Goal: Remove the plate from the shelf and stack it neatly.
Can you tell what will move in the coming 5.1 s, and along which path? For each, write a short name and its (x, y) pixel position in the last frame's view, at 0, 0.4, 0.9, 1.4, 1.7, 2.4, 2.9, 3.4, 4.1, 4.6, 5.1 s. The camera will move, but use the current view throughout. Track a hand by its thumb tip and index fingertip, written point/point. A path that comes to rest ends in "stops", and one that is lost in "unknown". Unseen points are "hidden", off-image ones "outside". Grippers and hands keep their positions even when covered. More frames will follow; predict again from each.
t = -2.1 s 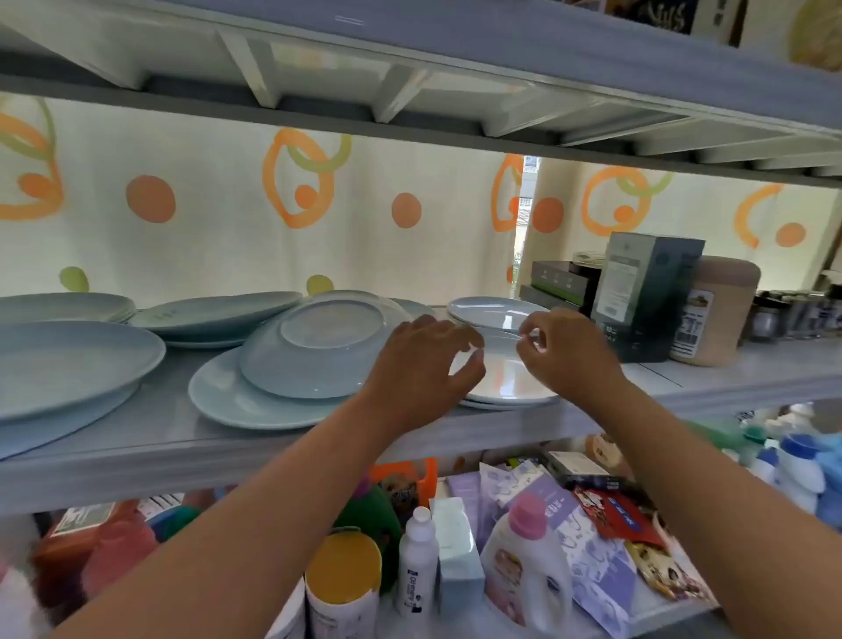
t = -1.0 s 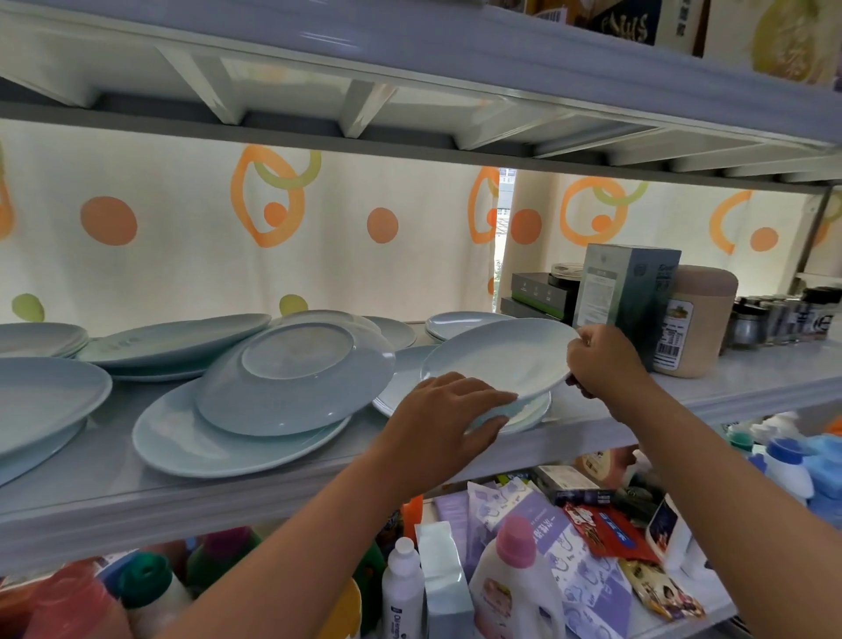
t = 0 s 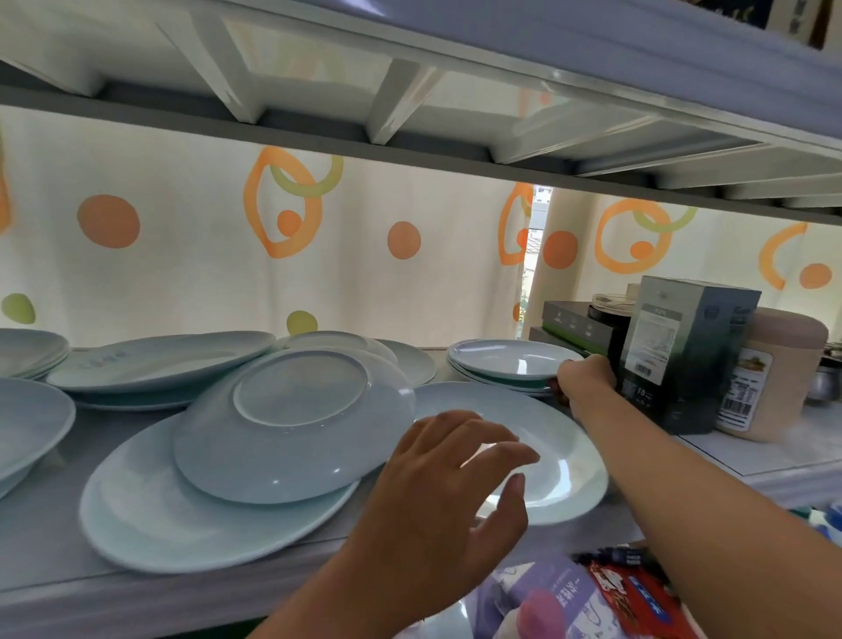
large pale blue plate: (295, 419) (295, 419) (295, 419) (292, 431) (290, 425) (232, 363) (6, 286) outside outside outside hidden
left hand: (523, 476)/(535, 458) (521, 485)/(531, 464) (417, 473)/(429, 441) (242, 515)/(282, 412) (254, 499)/(296, 396) (182, 410)/(163, 313) outside outside outside outside outside
right hand: (565, 372)/(573, 370) (569, 357)/(576, 369) (396, 380)/(398, 359) (354, 472)/(299, 397) (362, 441)/(315, 383) (371, 391)/(357, 355) (246, 289)/(245, 325) (88, 322)/(85, 314) (22, 327)/(15, 335) (23, 348)/(18, 345) outside

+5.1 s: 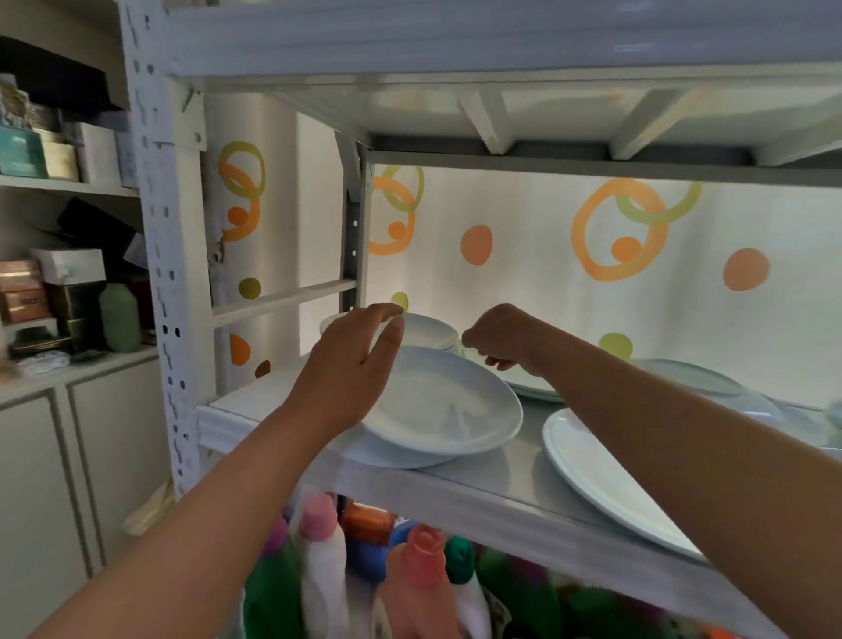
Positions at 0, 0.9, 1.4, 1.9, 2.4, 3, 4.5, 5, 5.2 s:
small pale blue plate: (435, 399) (428, 397) (461, 311) (537, 324) (504, 335) (514, 322) outside outside outside
left hand: (398, 318)/(403, 302) (379, 371)/(394, 349) (352, 355)/(355, 318) (434, 364)/(437, 329) (417, 351)/(415, 320) (425, 349)/(421, 324) outside outside outside
right hand: (469, 340)/(471, 349) (504, 408)/(510, 404) (540, 329)/(547, 327) (606, 368)/(593, 354) (561, 358)/(552, 349) (579, 351)/(567, 337) outside outside outside

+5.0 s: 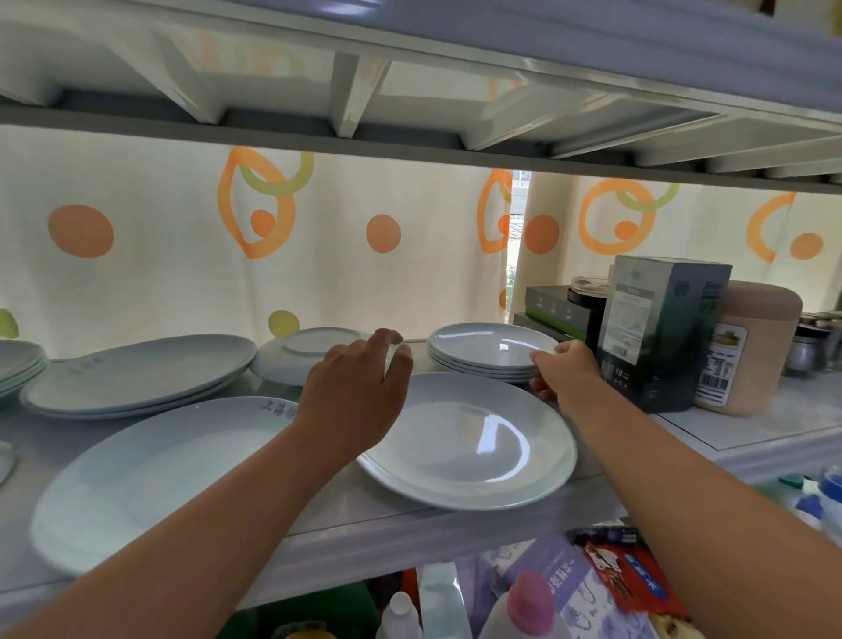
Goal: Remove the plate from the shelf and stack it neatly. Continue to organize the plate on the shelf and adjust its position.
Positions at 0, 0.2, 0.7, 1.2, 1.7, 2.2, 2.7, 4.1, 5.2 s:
large pale blue plate: (464, 439) (464, 439) (462, 437) (452, 383) (214, 334) (41, 357) outside outside outside
small pale blue plate: (5, 458) (5, 458) (5, 458) (5, 458) (5, 458) (5, 458) (5, 458) outside (417, 320)
left hand: (399, 346)/(400, 341) (399, 345)/(404, 346) (367, 385)/(379, 376) (328, 397)/(344, 357) outside/(9, 340) outside outside outside (294, 385)/(303, 344)
right hand: (532, 351)/(553, 345) (527, 356)/(536, 353) (544, 416)/(562, 422) (564, 403)/(544, 400) (301, 362)/(281, 355) unknown

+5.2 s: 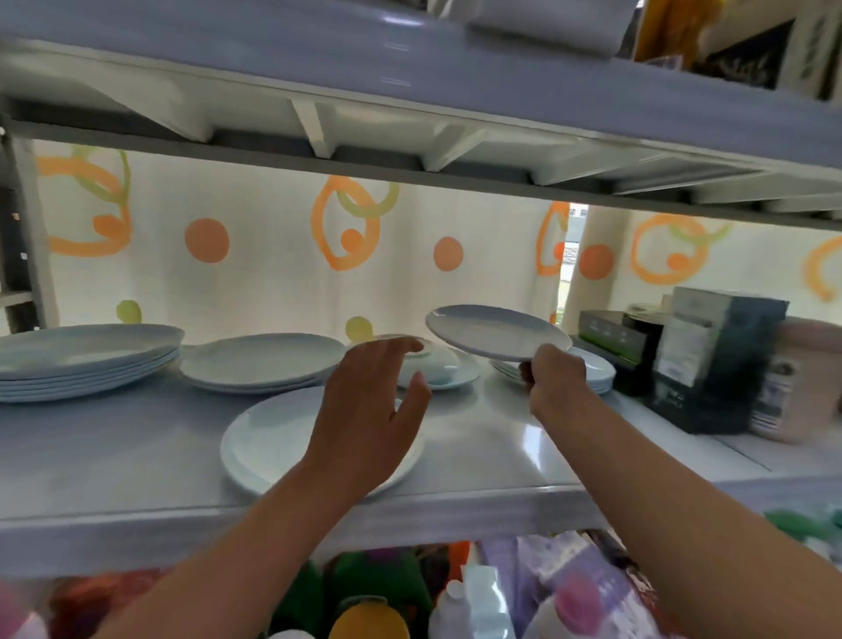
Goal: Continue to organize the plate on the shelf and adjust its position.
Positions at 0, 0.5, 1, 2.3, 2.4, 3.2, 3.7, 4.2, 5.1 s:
small pale blue plate: (497, 332) (553, 354) (560, 360) (560, 360) (560, 360) hidden hidden hidden hidden
small pale blue plate: (309, 440) (309, 440) (309, 440) (390, 401) (425, 386) (555, 351) stops
small pale blue plate: (418, 358) (418, 358) (418, 358) (418, 358) (418, 358) (418, 358) (418, 358) (418, 358) (400, 362)
left hand: (426, 372)/(426, 342) (481, 370)/(480, 346) (451, 370)/(447, 348) (283, 387)/(305, 368) (324, 380)/(340, 358) (489, 355)/(488, 328) (485, 361)/(482, 336) (376, 355)/(378, 333) (317, 355)/(321, 338)
right hand: (536, 358)/(540, 349) (574, 357)/(598, 370) (576, 361)/(605, 369) (478, 405)/(463, 415) (507, 395)/(498, 400) (611, 360)/(616, 358) (621, 353)/(617, 373) (444, 380)/(449, 361) (408, 401)/(404, 379)

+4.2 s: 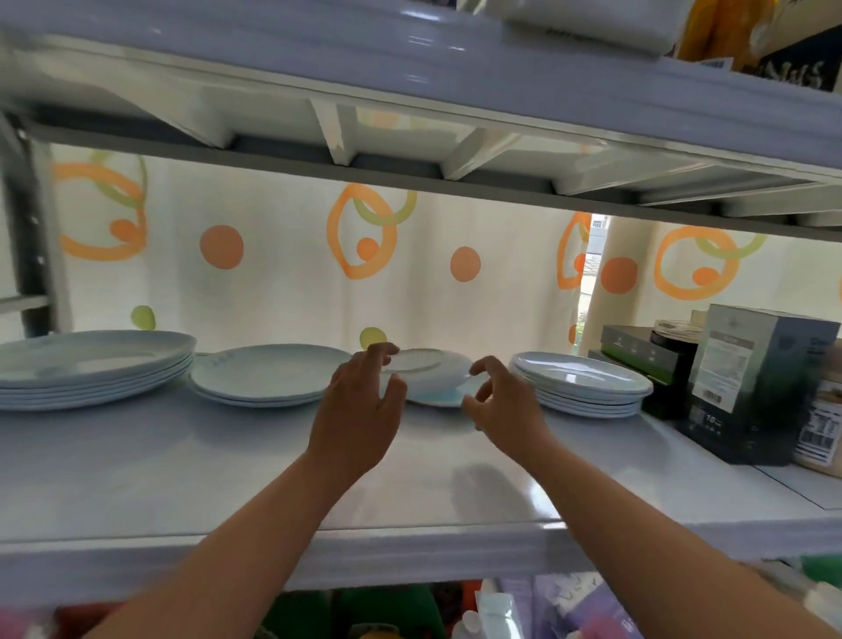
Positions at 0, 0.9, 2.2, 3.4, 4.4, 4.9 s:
small pale blue plate: (421, 370) (410, 376) (557, 343) (576, 364) stops
small pale blue plate: (447, 394) (447, 394) (447, 394) (447, 394) (433, 365) (557, 326)
left hand: (396, 372)/(398, 348) (334, 370)/(339, 351) (476, 343)/(480, 320) (471, 364)/(472, 343) (358, 371)/(360, 349) (472, 369)/(470, 343)
right hand: (466, 398)/(471, 378) (426, 419)/(422, 395) (583, 354)/(591, 347) (571, 338)/(575, 338) (471, 387)/(478, 364) (593, 354)/(607, 335)

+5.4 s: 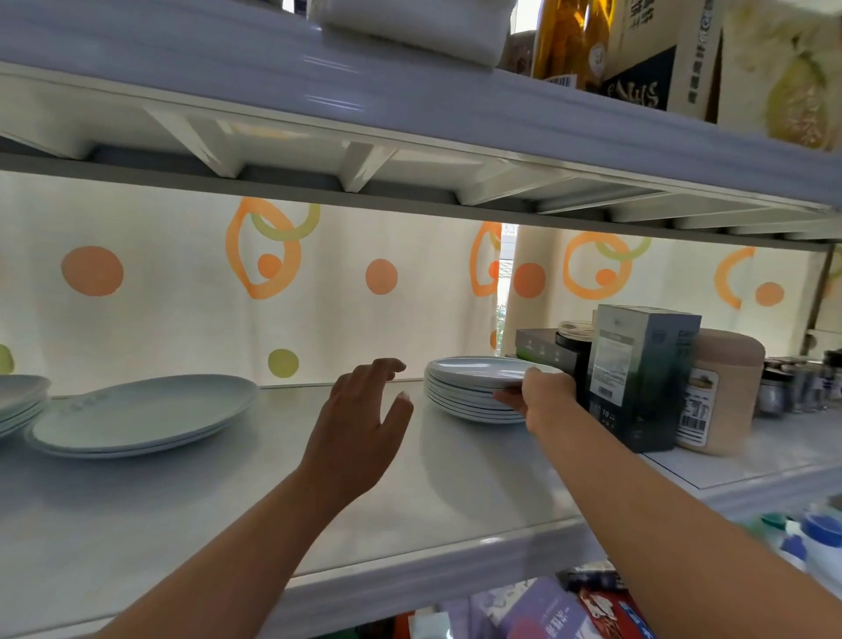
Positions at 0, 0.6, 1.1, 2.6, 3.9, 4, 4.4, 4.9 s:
large pale blue plate: (142, 411) (142, 411) (142, 411) (170, 370) outside outside stops
large pale blue plate: (138, 449) (138, 449) (138, 449) (138, 449) (138, 449) (138, 449) (114, 422) (138, 417)
left hand: (405, 395)/(406, 365) (361, 399)/(360, 377) (252, 399)/(254, 373) (11, 420)/(35, 386) outside outside outside (6, 430)/(17, 407)
right hand: (529, 370)/(529, 375) (479, 370)/(516, 357) (358, 377)/(374, 366) (240, 383)/(247, 378) outside outside/(10, 400) (203, 401)/(196, 423) (203, 427)/(210, 424)

